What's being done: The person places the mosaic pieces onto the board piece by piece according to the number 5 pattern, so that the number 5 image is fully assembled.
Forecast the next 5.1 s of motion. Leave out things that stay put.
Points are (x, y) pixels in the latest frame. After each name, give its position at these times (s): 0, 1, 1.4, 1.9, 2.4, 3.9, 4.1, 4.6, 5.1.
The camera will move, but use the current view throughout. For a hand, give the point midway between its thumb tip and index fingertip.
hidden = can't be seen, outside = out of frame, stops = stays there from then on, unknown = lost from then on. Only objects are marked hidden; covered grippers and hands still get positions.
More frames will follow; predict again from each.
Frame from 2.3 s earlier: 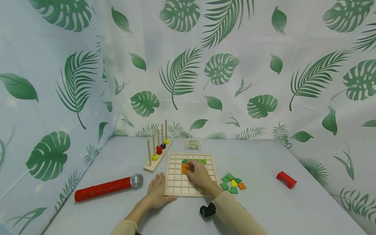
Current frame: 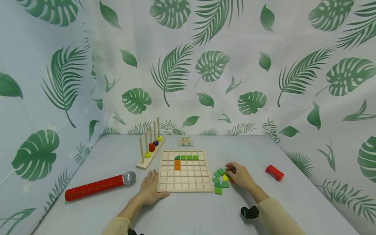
orange square tile: (231, 180) (232, 181) (232, 177) (215, 168) (203, 168) (183, 167) stops
right hand: (232, 168) (238, 178) (238, 174) (223, 166) (210, 165) (191, 164) (192, 164) (208, 164) (223, 165)

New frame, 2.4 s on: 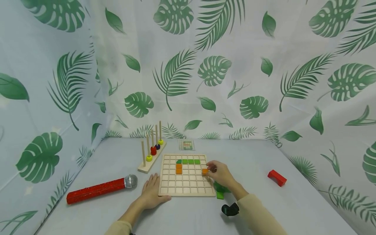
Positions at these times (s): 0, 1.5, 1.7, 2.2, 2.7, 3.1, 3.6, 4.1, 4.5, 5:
orange square tile: (204, 172) (185, 170) stops
orange square tile: hidden hidden hidden hidden hidden (224, 176) (222, 175) (221, 172) (223, 170) (209, 168)
right hand: (212, 169) (193, 168) (193, 167) (210, 168) (225, 169) (231, 173) (228, 172) (227, 170) (228, 168) (214, 166)

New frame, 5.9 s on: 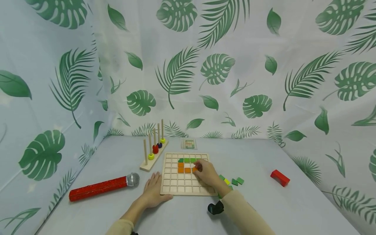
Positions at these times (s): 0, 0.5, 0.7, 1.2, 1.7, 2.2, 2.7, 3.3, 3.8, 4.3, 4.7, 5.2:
yellow mosaic tile: (227, 181) (227, 181) (227, 181) (227, 181) (227, 181) (227, 181) (226, 182) (230, 180) (231, 179) (230, 176) (227, 172) (212, 170)
right hand: (200, 167) (199, 167) (200, 167) (215, 164) (226, 170) (230, 178) (231, 179) (233, 180) (235, 177) (235, 176) (231, 170) (217, 167)

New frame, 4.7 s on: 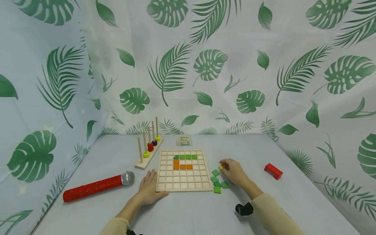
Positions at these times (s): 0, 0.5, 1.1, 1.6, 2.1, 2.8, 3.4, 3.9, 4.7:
yellow mosaic tile: (222, 167) (207, 166) (198, 165) stops
right hand: (226, 166) (212, 163) (203, 162) (200, 163) (202, 163) (219, 163) (236, 166) (242, 172) (241, 169)

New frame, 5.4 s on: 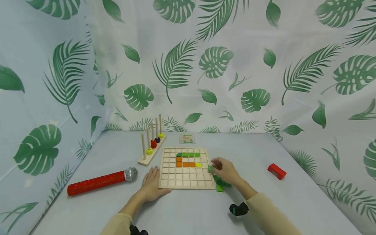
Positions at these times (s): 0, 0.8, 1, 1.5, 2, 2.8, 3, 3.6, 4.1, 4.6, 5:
green square tile: (211, 169) (199, 170) stops
green square tile: (228, 184) (228, 184) (228, 184) (228, 184) (228, 184) (228, 184) (228, 184) (228, 182) (227, 180) (220, 173) (212, 174)
right hand: (218, 165) (206, 168) (206, 167) (206, 167) (214, 163) (229, 168) (230, 172) (232, 180) (232, 177) (225, 171) (217, 171)

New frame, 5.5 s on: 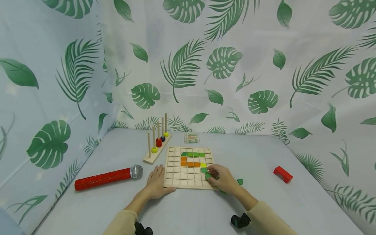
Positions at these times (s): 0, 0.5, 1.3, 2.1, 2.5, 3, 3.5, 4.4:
green square tile: (225, 184) (225, 184) (225, 184) (225, 184) (225, 184) (224, 184) (226, 184) (213, 181)
right hand: (213, 173) (210, 174) (220, 163) (229, 168) (230, 170) (231, 182) (230, 186) (217, 179)

